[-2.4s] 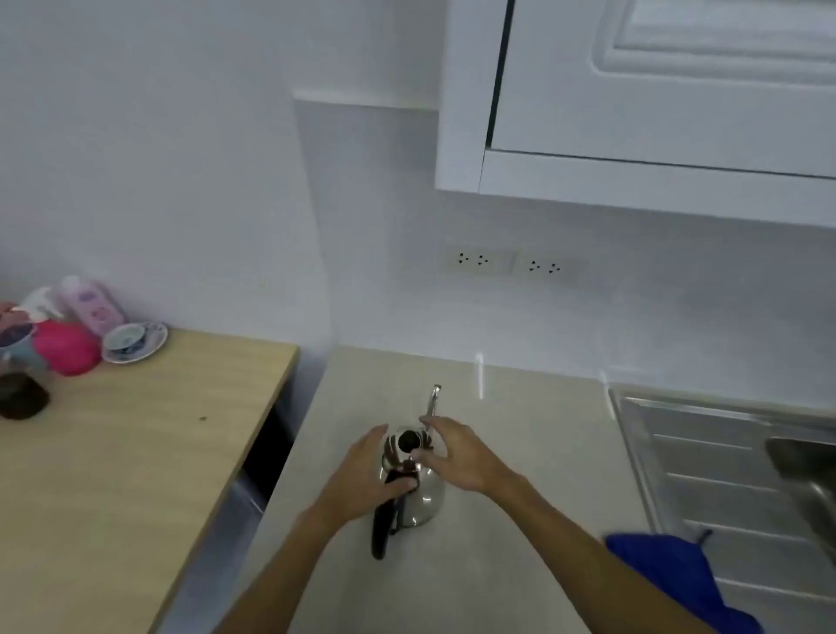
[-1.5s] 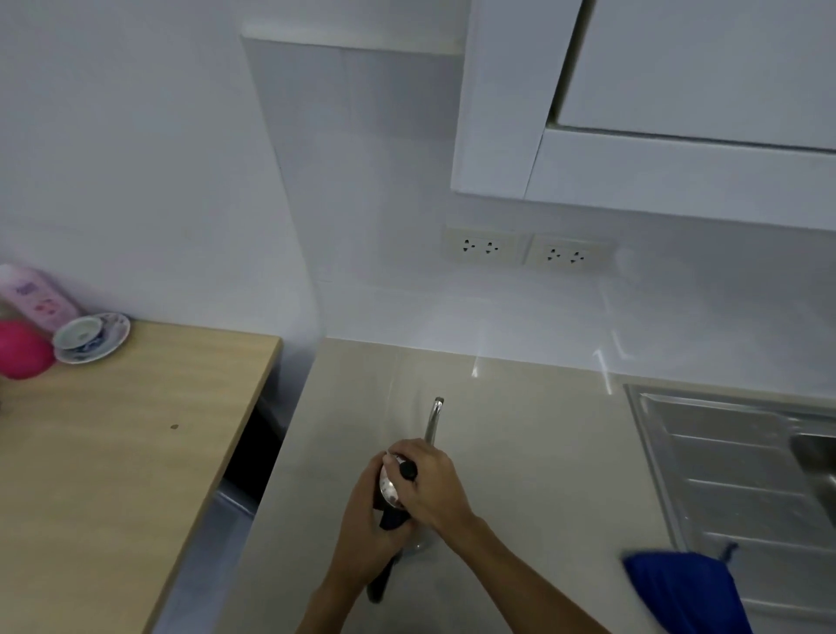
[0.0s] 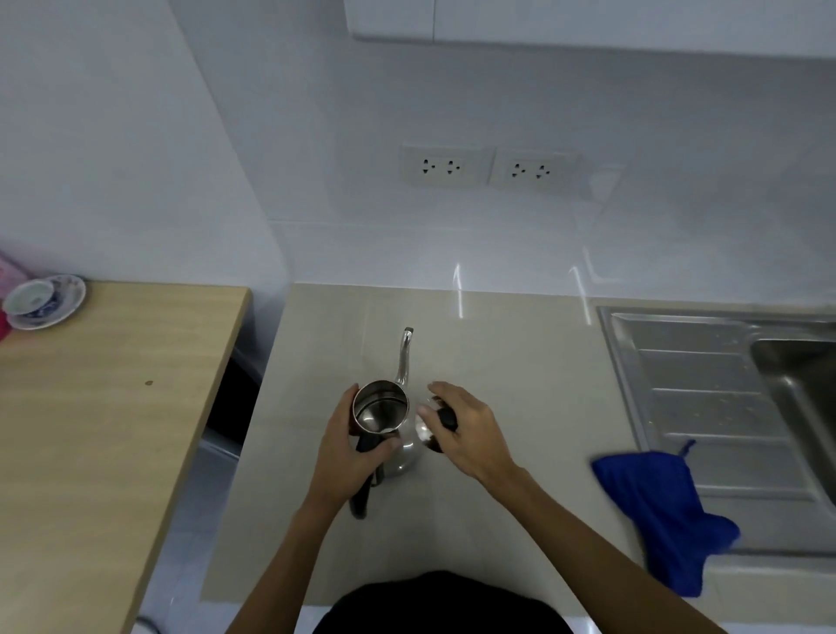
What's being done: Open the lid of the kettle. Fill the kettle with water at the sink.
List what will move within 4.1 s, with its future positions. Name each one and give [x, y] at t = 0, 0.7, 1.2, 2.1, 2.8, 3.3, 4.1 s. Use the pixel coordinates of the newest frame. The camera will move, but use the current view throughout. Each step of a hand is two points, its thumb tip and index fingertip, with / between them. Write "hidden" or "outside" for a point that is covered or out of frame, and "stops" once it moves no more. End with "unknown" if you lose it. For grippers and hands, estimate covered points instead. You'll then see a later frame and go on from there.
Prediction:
steel gooseneck kettle with black handle: [388, 434] [387, 431] [387, 432] [403, 436] [709, 459] outside outside
round steel kettle lid with black knob: [439, 422] [517, 517] stops
left hand: [401, 440]/[368, 385] [400, 440]/[359, 389] [390, 437]/[340, 396] [371, 431]/[370, 485] [682, 472]/[661, 515] outside outside
right hand: [423, 407]/[431, 387] [503, 502]/[509, 484] [483, 458]/[494, 433] [414, 460]/[405, 384] [713, 499]/[720, 414] outside outside

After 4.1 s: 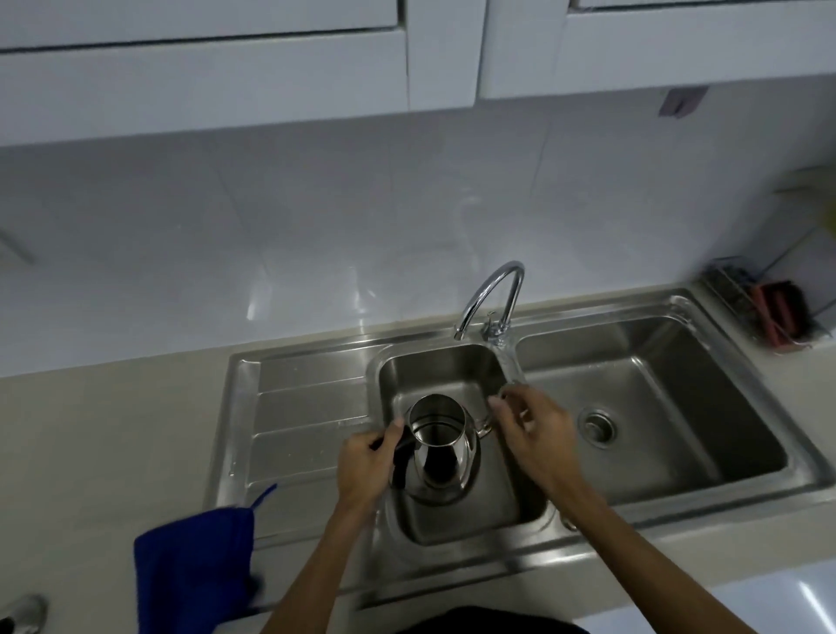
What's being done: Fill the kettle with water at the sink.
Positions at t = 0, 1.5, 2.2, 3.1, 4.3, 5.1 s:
steel gooseneck kettle with black handle: [440, 451] [443, 394] [440, 383] [456, 382] [461, 376] [464, 375]
chrome faucet lever: [491, 327] [495, 322] [489, 315] [493, 310] stops
left hand: [399, 416]/[403, 454] [407, 373]/[412, 410] [406, 358]/[409, 394] [419, 357]/[418, 392] [426, 348]/[430, 383] [437, 356]/[436, 387]
right hand: [491, 399]/[501, 395] [512, 331]/[489, 304] [501, 327]/[482, 294] [513, 356]/[501, 332] [504, 366]/[488, 340] [497, 364]/[486, 340]

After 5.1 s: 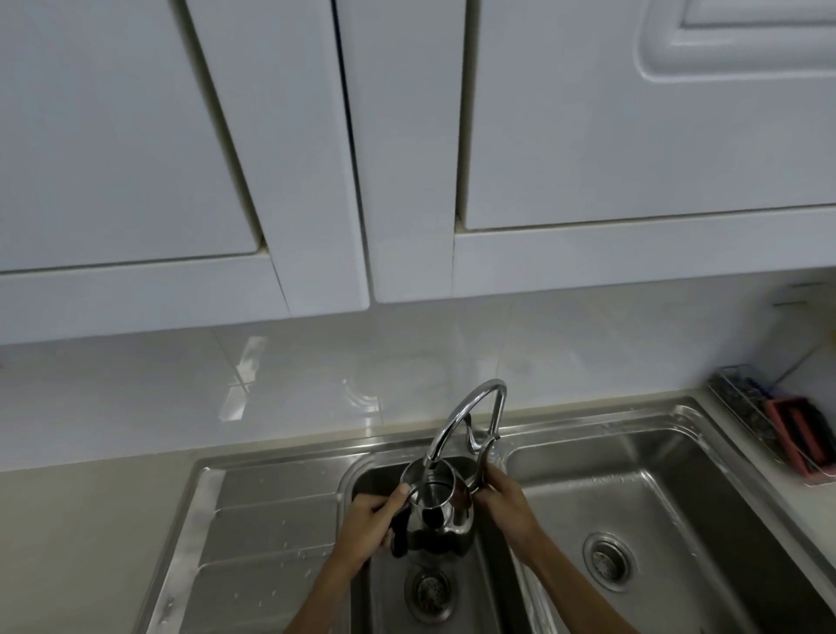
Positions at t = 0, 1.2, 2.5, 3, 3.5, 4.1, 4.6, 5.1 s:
steel gooseneck kettle with black handle: [435, 512] [413, 510] [424, 521] [423, 523] [418, 517] [409, 522] [407, 520] [412, 508]
left hand: [404, 489]/[400, 529] [387, 470]/[375, 516] [397, 480]/[393, 523] [394, 485]/[391, 525] [390, 484]/[375, 531] [385, 488]/[364, 536] [380, 488]/[367, 534] [386, 474]/[373, 521]
right hand: [475, 497]/[462, 467] [486, 457]/[469, 431] [475, 511]/[461, 486] [466, 520]/[456, 484] [458, 514]/[451, 476] [459, 517]/[443, 477] [458, 515]/[442, 475] [461, 503]/[446, 461]

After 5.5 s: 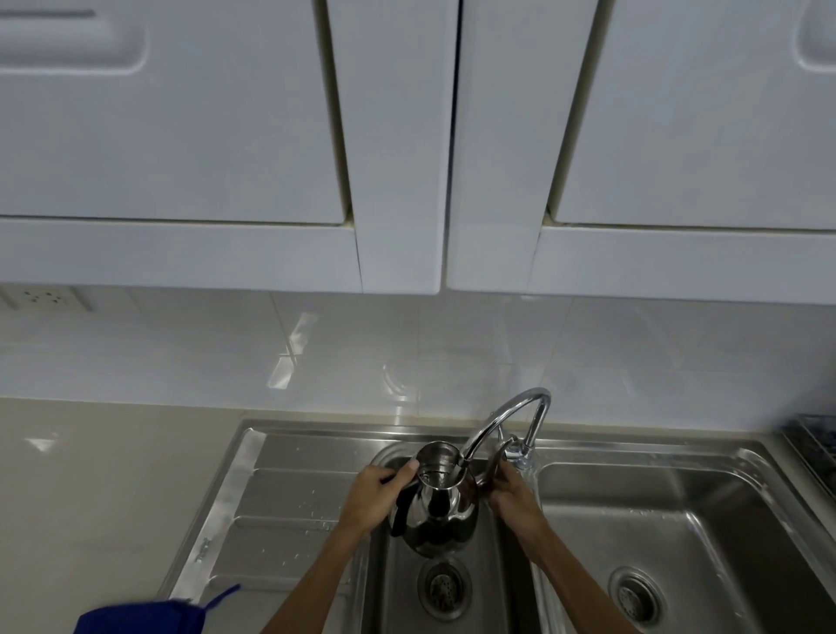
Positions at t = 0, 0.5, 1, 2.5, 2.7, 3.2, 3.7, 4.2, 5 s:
steel gooseneck kettle with black handle: [439, 502] [439, 502] [437, 503] [434, 502] [435, 505] [435, 504] [447, 503] [452, 507] [458, 533]
left hand: [419, 460]/[398, 505] [414, 462]/[406, 506] [414, 465]/[399, 506] [413, 463]/[396, 504] [415, 460]/[405, 501] [418, 460]/[414, 487] [429, 461]/[421, 492] [433, 466]/[421, 500] [438, 494]/[428, 530]
right hand: [491, 506]/[481, 465] [488, 506]/[479, 464] [485, 506]/[475, 469] [483, 504]/[472, 468] [483, 503]/[473, 468] [518, 491]/[498, 468] [507, 438]/[494, 426] [511, 445]/[503, 432] [512, 528]/[500, 511]

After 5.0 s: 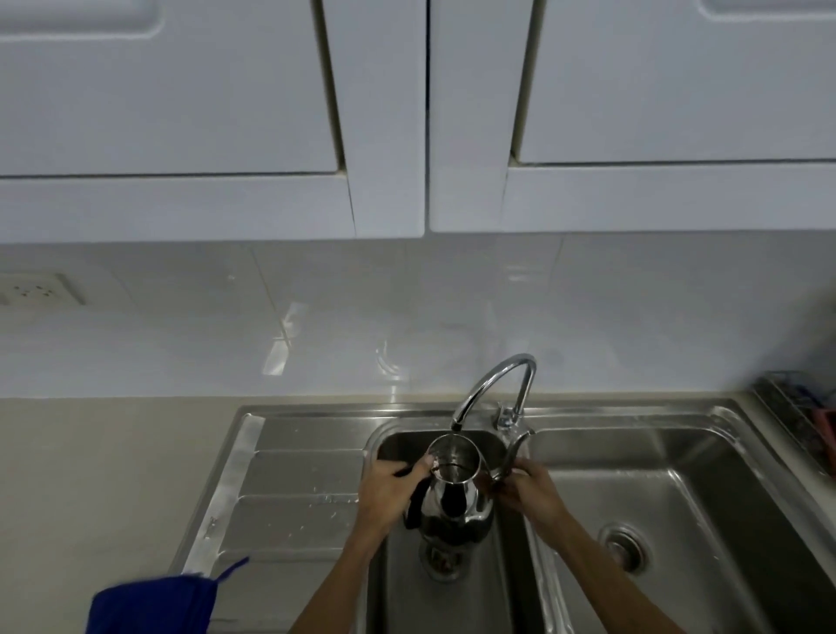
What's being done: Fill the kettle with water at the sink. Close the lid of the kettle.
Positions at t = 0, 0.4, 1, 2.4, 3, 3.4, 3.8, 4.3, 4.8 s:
steel gooseneck kettle with black handle: [455, 494] [440, 535] [221, 584] outside outside outside outside outside outside
left hand: [433, 457]/[426, 491] [407, 494]/[405, 538] [165, 548]/[133, 615] outside outside outside outside outside outside
right hand: [505, 488]/[493, 473] [493, 504]/[489, 498] [308, 527]/[309, 525] [63, 545]/[70, 537] [57, 545]/[73, 537] [65, 577]/[75, 570] outside outside outside

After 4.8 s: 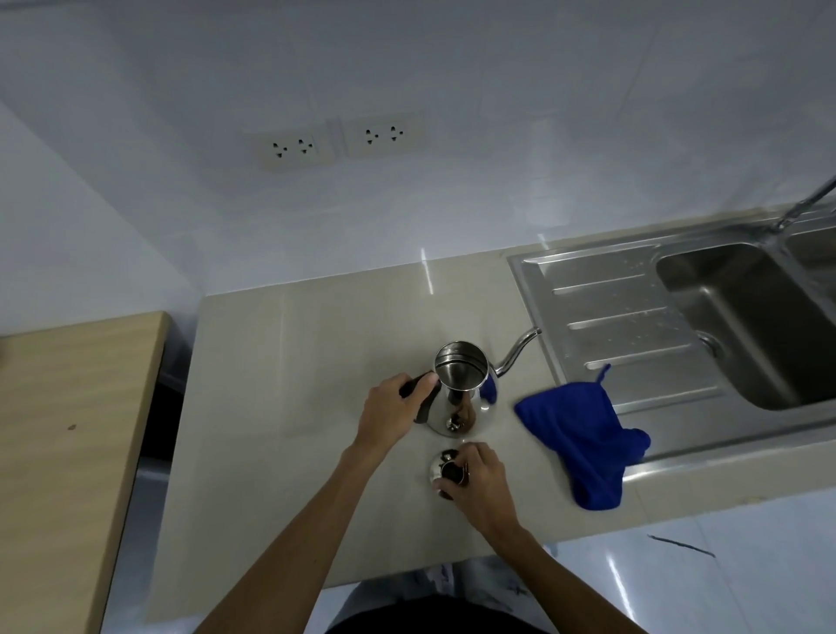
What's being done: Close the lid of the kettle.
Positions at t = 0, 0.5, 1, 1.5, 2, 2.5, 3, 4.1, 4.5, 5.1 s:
round steel kettle lid with black knob: [451, 472] [453, 473] [493, 370] [460, 362] [457, 364] [458, 364] [458, 364] [456, 365] [457, 365] [459, 372]
left hand: [432, 375]/[412, 405] [430, 375]/[414, 405] [432, 375]/[408, 406] [413, 369]/[413, 405] [412, 369]/[408, 407] [410, 372]/[412, 408] [411, 372]/[411, 407] [413, 371]/[409, 406] [412, 371]/[411, 406] [412, 392]/[423, 432]
right hand: [433, 484]/[454, 464] [446, 482]/[449, 464] [481, 383]/[488, 350] [451, 357]/[455, 339] [452, 359]/[454, 340] [454, 357]/[454, 341] [455, 359]/[456, 343] [454, 363]/[453, 345] [450, 367]/[456, 337] [554, 437]/[582, 403]

